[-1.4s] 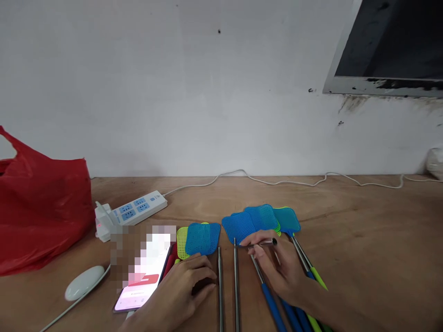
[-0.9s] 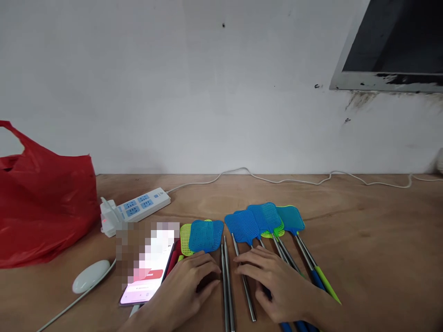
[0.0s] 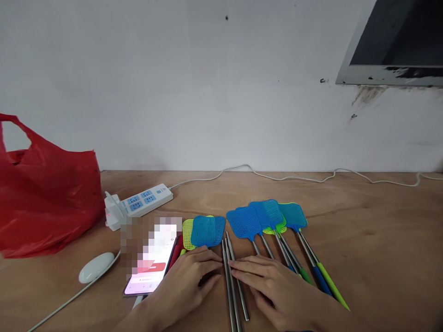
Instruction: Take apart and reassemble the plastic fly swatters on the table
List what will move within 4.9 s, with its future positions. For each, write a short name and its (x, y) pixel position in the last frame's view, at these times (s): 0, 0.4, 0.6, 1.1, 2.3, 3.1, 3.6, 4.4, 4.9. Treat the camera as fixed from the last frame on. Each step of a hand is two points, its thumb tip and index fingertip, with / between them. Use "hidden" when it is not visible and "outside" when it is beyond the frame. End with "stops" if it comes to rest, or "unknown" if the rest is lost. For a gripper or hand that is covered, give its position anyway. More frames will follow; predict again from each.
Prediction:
steel telescopic rod: (237, 277) (238, 282) (237, 284) (241, 285) (236, 285) (240, 284) stops
blue mesh swatter head: (246, 221) (246, 221) (246, 221) (246, 221) (246, 221) (251, 211) (258, 201) (262, 199) (287, 205)
blue swatter handle grip: (286, 305) (286, 305) (286, 305) (286, 305) (286, 305) (288, 311) (284, 304) (283, 298) (244, 285)
left hand: (218, 274)/(233, 271) (219, 274)/(231, 273) (220, 275)/(231, 274) (217, 327)/(209, 308) outside/(225, 309) outside/(223, 309) outside/(244, 298) outside/(246, 291) (242, 291)/(239, 285)
right hand: (257, 295)/(226, 274) (248, 318)/(232, 286) outside/(232, 291) outside/(248, 301) (251, 293)/(237, 278) (265, 248)/(276, 258) (264, 238)/(276, 252) (265, 228)/(263, 237) (268, 227)/(262, 235)

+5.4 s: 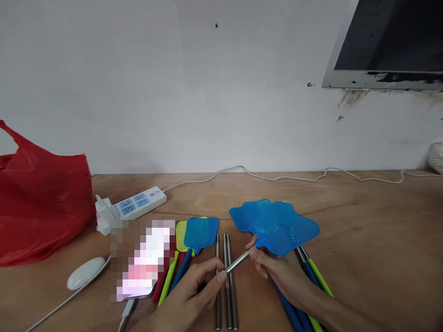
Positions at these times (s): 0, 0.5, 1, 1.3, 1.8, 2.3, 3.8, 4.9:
blue mesh swatter head: (286, 231) (293, 209) (297, 211) (298, 214) (283, 220) (293, 224) (278, 209) (277, 212)
blue swatter handle grip: (206, 286) (204, 276) (208, 271) (207, 271) (207, 274) (212, 282) (180, 255) (180, 270)
steel telescopic rod: (238, 262) (244, 244) (250, 241) (250, 242) (242, 246) (247, 256) (254, 264) (253, 272)
left hand: (230, 274)/(223, 290) (229, 264)/(218, 286) (224, 263)/(220, 284) (222, 267)/(219, 280) (223, 269)/(218, 284) (228, 275)/(226, 295) (184, 243)/(185, 241) (193, 242)/(191, 245)
right hand: (252, 245)/(249, 248) (265, 223)/(264, 229) (275, 218)/(264, 224) (280, 216)/(265, 226) (262, 231)/(247, 241) (252, 245)/(246, 257) (259, 229)/(261, 235) (258, 224)/(248, 232)

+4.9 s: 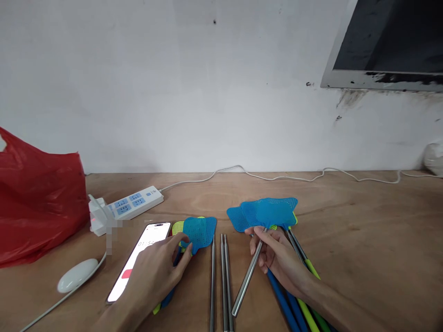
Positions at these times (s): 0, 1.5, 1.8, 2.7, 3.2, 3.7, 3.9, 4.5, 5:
blue mesh swatter head: (275, 212) (212, 248) (215, 239) (213, 247) (202, 225) (198, 233) stops
blue swatter handle grip: (174, 272) (168, 290) (168, 290) (168, 290) (168, 290) (168, 290) (168, 290) hidden hidden
steel telescopic rod: (249, 274) (288, 295) (288, 298) (277, 284) (277, 280) (277, 278) (279, 279) (254, 259) (236, 270)
left hand: (189, 243)/(187, 246) (201, 245)/(201, 230) (196, 240)/(202, 222) (196, 234)/(197, 226) (192, 234)/(197, 231) (188, 236)/(194, 230) (198, 246)/(205, 238) (204, 267)/(209, 274) (210, 281)/(216, 284)
right hand: (255, 225)/(245, 233) (237, 263)/(249, 286) (243, 258)/(251, 276) (247, 235)/(239, 244) (254, 228)/(240, 226) (255, 227)/(248, 234) (264, 218)/(257, 239) (252, 233)/(251, 215) (245, 246)/(238, 243)

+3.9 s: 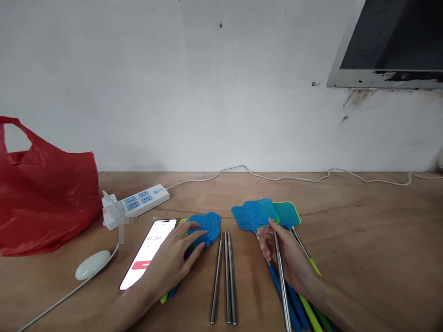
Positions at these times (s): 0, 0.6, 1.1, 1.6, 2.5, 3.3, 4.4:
steel telescopic rod: (281, 275) (257, 256) (240, 266) (233, 266) (237, 278) stops
blue mesh swatter head: (244, 218) (244, 218) (244, 218) (244, 218) (245, 218) (256, 197) (276, 203)
blue swatter handle grip: (286, 302) (286, 302) (286, 302) (286, 302) (286, 304) (261, 295) (227, 269)
steel telescopic rod: hidden hidden hidden hidden (260, 243) (259, 243) (253, 235)
left hand: (203, 241)/(210, 234) (209, 261)/(213, 268) (214, 275)/(220, 278) (216, 278)/(220, 280) (216, 275)/(219, 277) (216, 277)/(225, 279) (214, 265)/(218, 276)
right hand: (267, 216)/(260, 236) (255, 230)/(254, 214) (248, 244)/(241, 241) (246, 265)/(229, 245) (262, 241)/(267, 247) (254, 232)/(259, 242) (264, 221)/(256, 224)

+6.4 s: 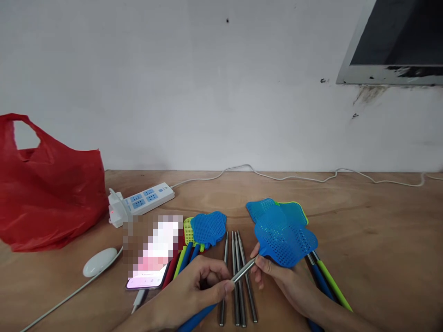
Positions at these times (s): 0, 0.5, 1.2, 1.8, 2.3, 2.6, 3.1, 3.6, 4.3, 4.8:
blue mesh swatter head: (285, 240) (291, 224) (298, 218) (313, 218) (297, 223) (291, 214) (286, 216) (293, 212) (297, 203) (267, 206)
blue swatter handle grip: (201, 313) (198, 312) (193, 291) (193, 278) (212, 274) (225, 289) (224, 287) (235, 290) (211, 297) (191, 255)
steel telescopic rod: (243, 270) (248, 258) (247, 250) (248, 248) (248, 248) (257, 249) (255, 249) (256, 263) (261, 260) (286, 281)
left hand: (241, 285)/(223, 300) (242, 273)/(226, 289) (228, 270)/(215, 288) (213, 270)/(212, 280) (231, 265)/(228, 280) (244, 268)/(227, 294) unknown
right hand: (256, 256)/(253, 256) (266, 239)/(264, 241) (270, 228)/(269, 232) (290, 220)/(276, 231) (262, 234)/(251, 242) (264, 232)/(258, 245) (261, 228)/(258, 244) (263, 216)/(280, 242) (274, 203)/(291, 223) (265, 214)/(262, 227)

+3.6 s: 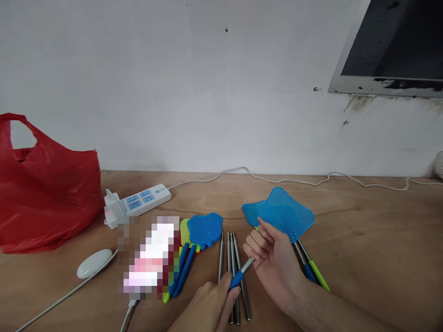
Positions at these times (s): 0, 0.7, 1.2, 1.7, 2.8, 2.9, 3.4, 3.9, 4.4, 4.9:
blue mesh swatter head: (285, 214) (289, 205) (261, 208) (255, 212) (220, 245) (219, 249) (216, 242) (211, 242) (199, 240) (204, 241)
blue swatter handle grip: (229, 289) (206, 296) (187, 256) (186, 258) (183, 277) stops
steel telescopic rod: (249, 263) (255, 261) (278, 281) (287, 275) (289, 292) (284, 293) (284, 292) (267, 270) (286, 271) (286, 275)
left hand: (240, 292)/(237, 296) (217, 276)/(212, 297) (187, 249)/(184, 238) (188, 249)/(186, 239) (199, 244)/(209, 224) (199, 246)/(211, 232) (200, 243)/(201, 242) (202, 228)/(201, 219) (194, 210)/(199, 214) (204, 283)/(216, 229)
right hand: (256, 218)/(272, 243) (267, 205)/(283, 225) (259, 216)/(256, 229) (258, 218)/(258, 239) (245, 254)/(250, 285) (242, 258)/(247, 289) (243, 260)/(248, 289) (239, 259)/(253, 278) (248, 240)/(255, 258) (252, 231)/(253, 252)

